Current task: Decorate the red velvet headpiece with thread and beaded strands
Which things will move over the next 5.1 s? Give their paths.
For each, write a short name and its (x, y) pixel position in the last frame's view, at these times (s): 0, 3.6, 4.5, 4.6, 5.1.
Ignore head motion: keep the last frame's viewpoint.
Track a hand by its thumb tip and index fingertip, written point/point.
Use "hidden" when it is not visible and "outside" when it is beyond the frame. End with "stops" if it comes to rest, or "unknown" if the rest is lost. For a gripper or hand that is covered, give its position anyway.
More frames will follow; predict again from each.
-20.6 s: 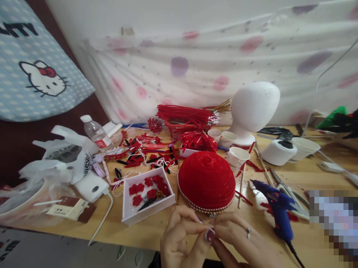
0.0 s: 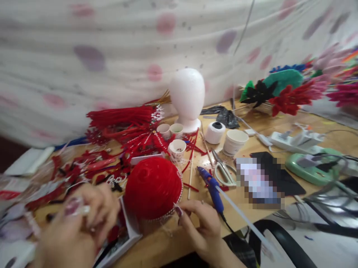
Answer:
white thread with needle: (168, 212) hidden outside outside outside
white pearl bead: hidden (75, 221) outside outside outside

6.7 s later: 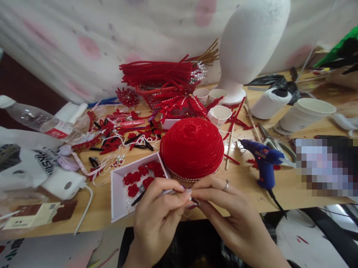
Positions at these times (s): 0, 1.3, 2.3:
white thread with needle: (182, 193) (207, 189) (159, 164)
left hand: (185, 197)/(192, 201) (205, 194)/(210, 202) (75, 141)/(79, 149)
right hand: (198, 196)/(182, 197) (208, 193)/(206, 194) (232, 190)/(233, 188)

